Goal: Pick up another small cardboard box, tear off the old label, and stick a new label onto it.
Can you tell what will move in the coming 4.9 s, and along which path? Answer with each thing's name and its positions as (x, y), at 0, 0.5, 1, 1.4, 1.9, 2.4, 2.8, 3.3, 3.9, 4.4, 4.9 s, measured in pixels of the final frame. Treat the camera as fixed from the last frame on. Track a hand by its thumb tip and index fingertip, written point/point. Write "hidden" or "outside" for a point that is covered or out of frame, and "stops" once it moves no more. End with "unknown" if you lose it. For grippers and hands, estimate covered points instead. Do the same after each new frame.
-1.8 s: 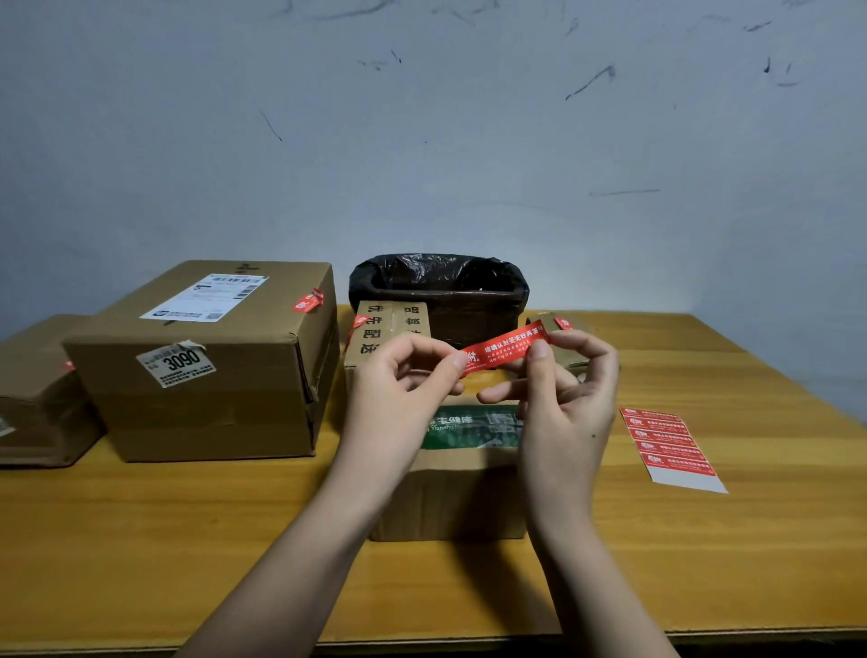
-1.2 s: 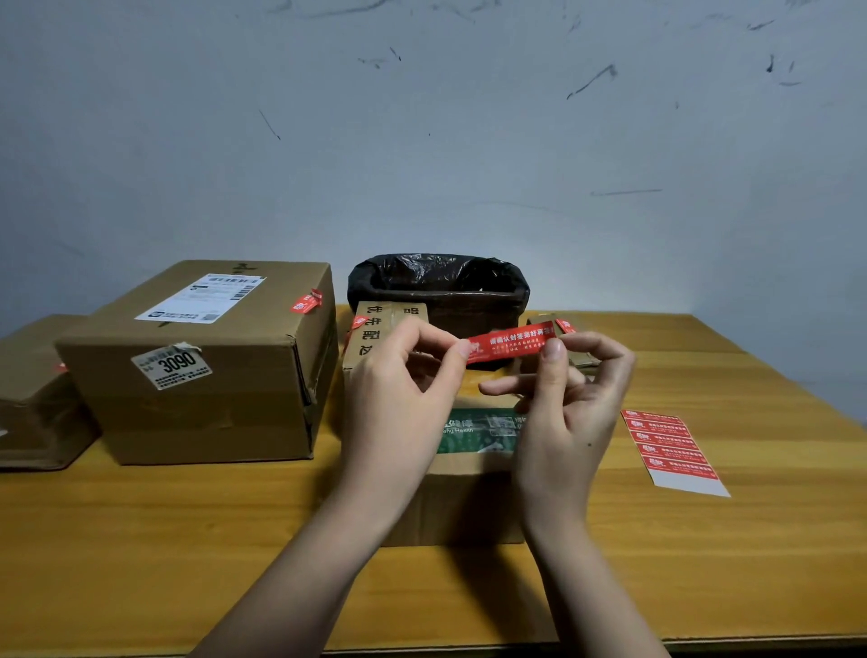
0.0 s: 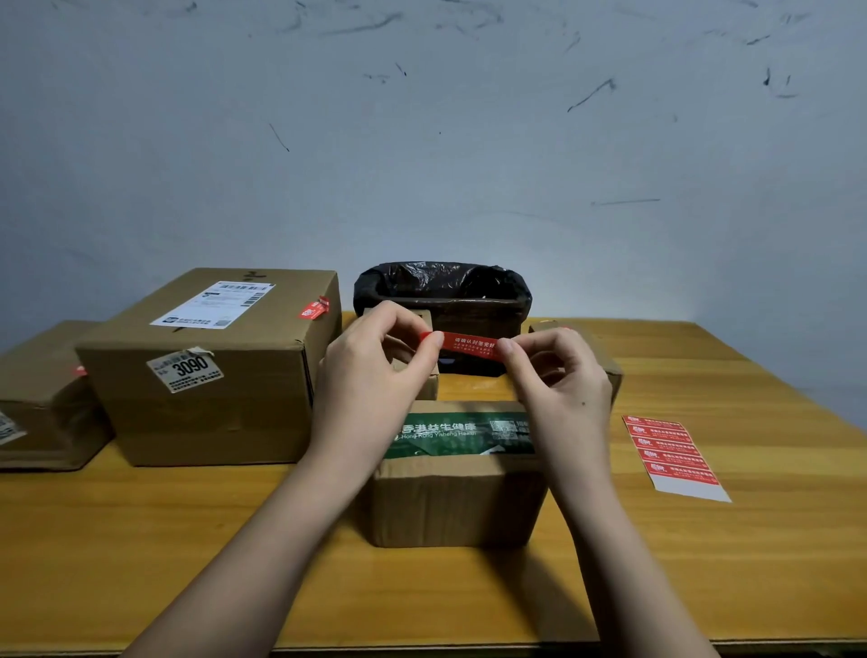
red label sticker: (467, 345) (463, 351) (462, 387) (460, 421) (457, 420) (458, 426) stops
left hand: (437, 331)/(430, 337) (426, 335)/(400, 304) (427, 374)/(423, 377) (436, 396)/(432, 397) (434, 387)/(416, 401) (435, 387)/(423, 396) (434, 396)/(420, 395) (428, 411)/(411, 406) (418, 419)/(425, 387) (444, 476)/(438, 420) (450, 496)/(439, 416)
right hand: (501, 339)/(508, 352) (503, 345)/(508, 356) (492, 364)/(503, 386) (478, 394)/(500, 412) (472, 393)/(498, 412) (466, 400)/(490, 412) (468, 404)/(492, 413) (481, 414)/(510, 423) (504, 423)/(495, 386) (470, 473)/(475, 410) (469, 485)/(474, 411)

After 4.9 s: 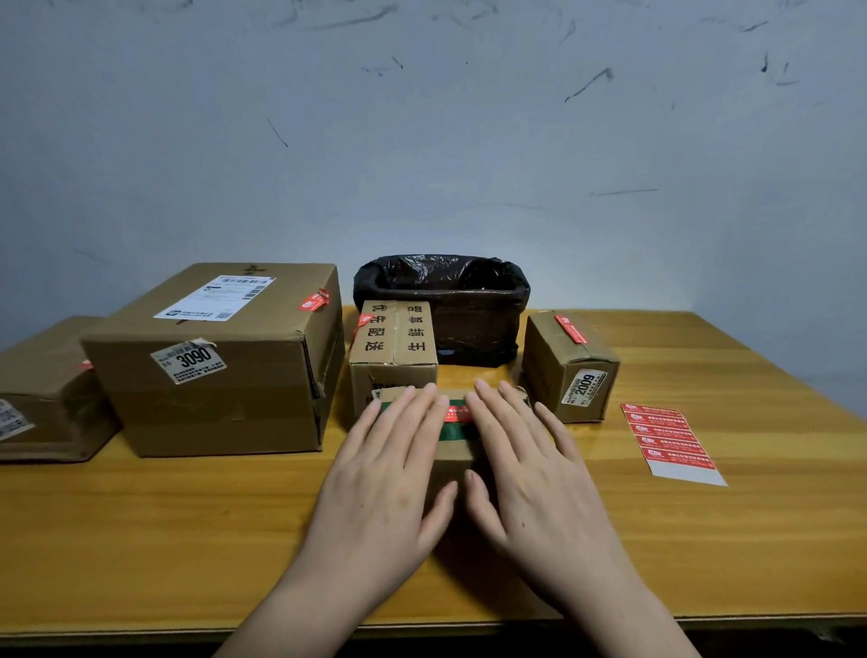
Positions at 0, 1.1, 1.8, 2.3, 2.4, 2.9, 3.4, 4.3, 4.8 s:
small cardboard box with green tape: (454, 456) (454, 458) (456, 455) (461, 439) (470, 426) (462, 426) (465, 421) (474, 413) (459, 421)
red label sticker: (457, 414) (454, 412) (448, 397) hidden hidden hidden hidden hidden hidden
creased old red label: hidden hidden hidden hidden hidden hidden (426, 485) (482, 432) (470, 378)
left hand: (449, 479)/(438, 403) (431, 470)/(391, 400) (419, 453)/(395, 367) (416, 396)/(397, 360) (401, 402)/(392, 362) (399, 375)/(402, 383) (374, 356)/(395, 371) (435, 454)/(417, 317) (418, 416)/(385, 344)
right hand: (468, 468)/(472, 397) (487, 459)/(507, 371) (489, 441)/(510, 353) (521, 405)/(509, 357) (531, 393)/(511, 365) (547, 421)/(529, 329) (538, 419)/(535, 325) (544, 352)/(497, 386) (566, 340)/(511, 364)

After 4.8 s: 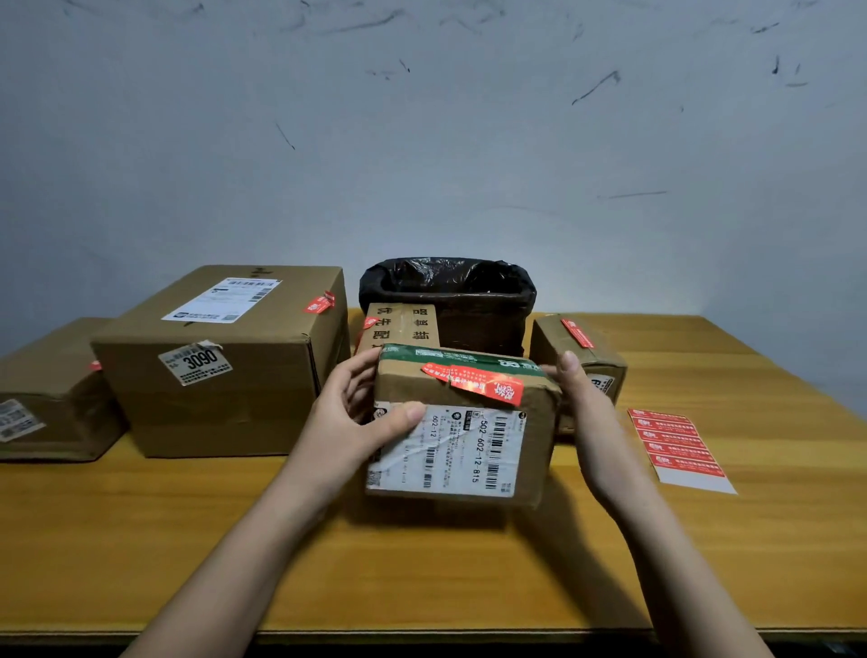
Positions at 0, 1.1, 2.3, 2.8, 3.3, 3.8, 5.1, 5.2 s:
small cardboard box with green tape: (463, 426) (453, 410) (457, 408) (461, 410) (463, 411) (468, 443) (457, 468) (446, 468)
creased old red label: (474, 383) (469, 383) (479, 379) (493, 369) (499, 369) (515, 361) (502, 371) (502, 372)
left hand: (422, 420)/(389, 348) (425, 424)/(373, 339) (436, 423)/(381, 338) (444, 424)/(388, 337) (448, 426)/(396, 336) (441, 453)/(405, 356) (418, 496)/(386, 377) (417, 486)/(389, 369)
right hand: (572, 345)/(516, 368) (513, 381)/(517, 374) (512, 343)/(528, 365) (467, 358)/(525, 345) (473, 368)/(530, 349) (492, 359)/(546, 343) (489, 359)/(525, 353) (488, 351)/(524, 354)

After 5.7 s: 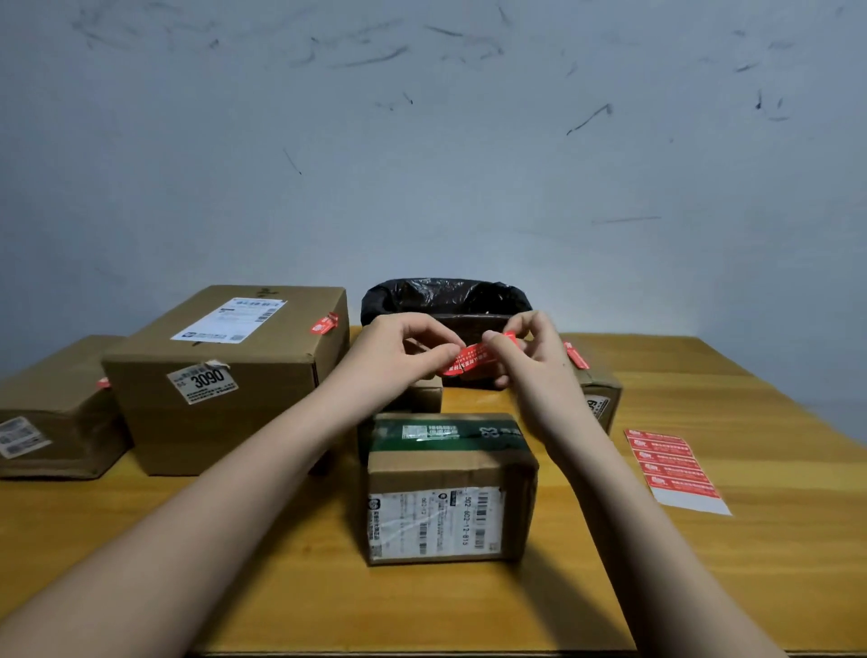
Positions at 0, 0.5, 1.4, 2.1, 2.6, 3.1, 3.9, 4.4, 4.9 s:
creased old red label: (477, 355) (478, 289) (459, 260) (449, 291) (444, 307) (444, 309) (440, 313) (442, 311) (434, 312)
left hand: (460, 346)/(466, 345) (460, 289)/(456, 292) (458, 255)/(456, 254) (444, 287)/(447, 288) (439, 301)/(441, 296) (441, 310)/(442, 310) (435, 297)/(433, 294) (433, 299)/(429, 300) (426, 296)/(433, 295)
right hand: (483, 334)/(502, 338) (478, 268)/(491, 264) (467, 252)/(455, 261) (457, 282)/(450, 283) (452, 301)/(450, 294) (448, 310)/(450, 310) (444, 301)/(454, 296) (458, 300)/(458, 302) (463, 294)/(459, 297)

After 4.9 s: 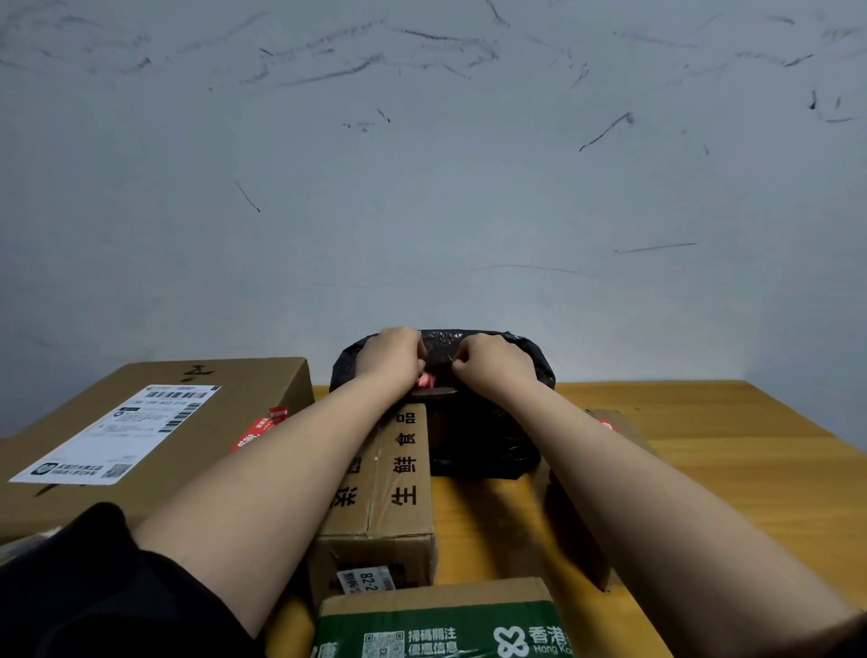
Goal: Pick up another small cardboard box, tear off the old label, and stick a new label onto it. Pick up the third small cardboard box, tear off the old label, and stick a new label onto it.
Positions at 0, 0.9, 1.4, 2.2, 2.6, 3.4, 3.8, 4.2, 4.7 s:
sheet of red labels: hidden (766, 617) (766, 617) (766, 617) (784, 609) (730, 519) (706, 531) (713, 546) (716, 552)
red label sticker: hidden hidden outside outside outside (834, 610) (809, 625) (817, 643) (810, 646)
left hand: (414, 360)/(423, 356) (490, 365)/(501, 363) (743, 494)/(746, 467) outside/(775, 610) outside/(773, 612) (739, 524)/(731, 503) (716, 512)/(709, 503) (709, 517)/(720, 520) (710, 518)/(720, 527)
right hand: (462, 356)/(457, 358) (538, 368)/(528, 369) (755, 508)/(727, 496) (785, 619)/(812, 570) (812, 601)/(803, 546) (815, 553)/(829, 521) (775, 570)/(790, 501) (790, 567)/(796, 537) (795, 566)/(805, 555)

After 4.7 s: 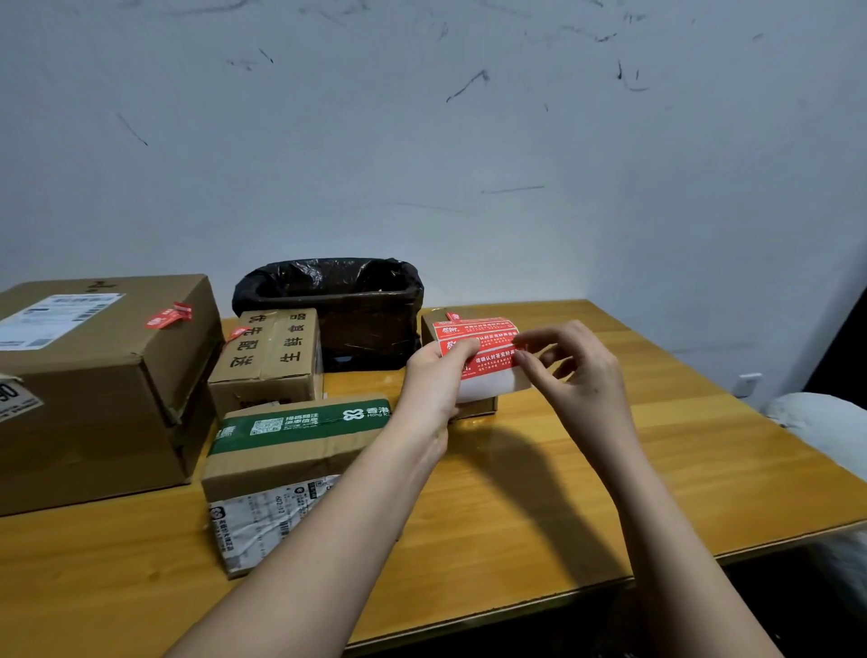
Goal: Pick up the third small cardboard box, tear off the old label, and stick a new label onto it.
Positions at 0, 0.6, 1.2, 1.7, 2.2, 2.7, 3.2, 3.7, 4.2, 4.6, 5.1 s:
sheet of red labels: (484, 357) (493, 371) (496, 352) (518, 365) (567, 441) (547, 443) (536, 444) stops
red label sticker: (488, 364) (487, 376) (495, 369) (534, 343) (556, 360) (554, 374) (582, 336) (392, 320) (269, 369) (273, 407) (279, 414)
left hand: (478, 335)/(483, 340) (480, 352)/(478, 360) (480, 347)/(483, 346) (495, 355)/(502, 350) (546, 429)/(548, 420) (523, 428)/(513, 411) (501, 320)/(516, 313) (371, 302)/(365, 320) (253, 355)/(241, 379) (255, 385)/(238, 416) (266, 385)/(240, 412)
right hand: (515, 352)/(517, 342) (519, 368)/(523, 363) (525, 381)/(524, 376) (567, 343)/(573, 345) (583, 356)/(586, 356) (580, 370)/(582, 369) (610, 339)/(619, 337) (439, 316)/(443, 312) (329, 352)/(331, 356) (328, 380)/(332, 387) (326, 387)/(339, 398)

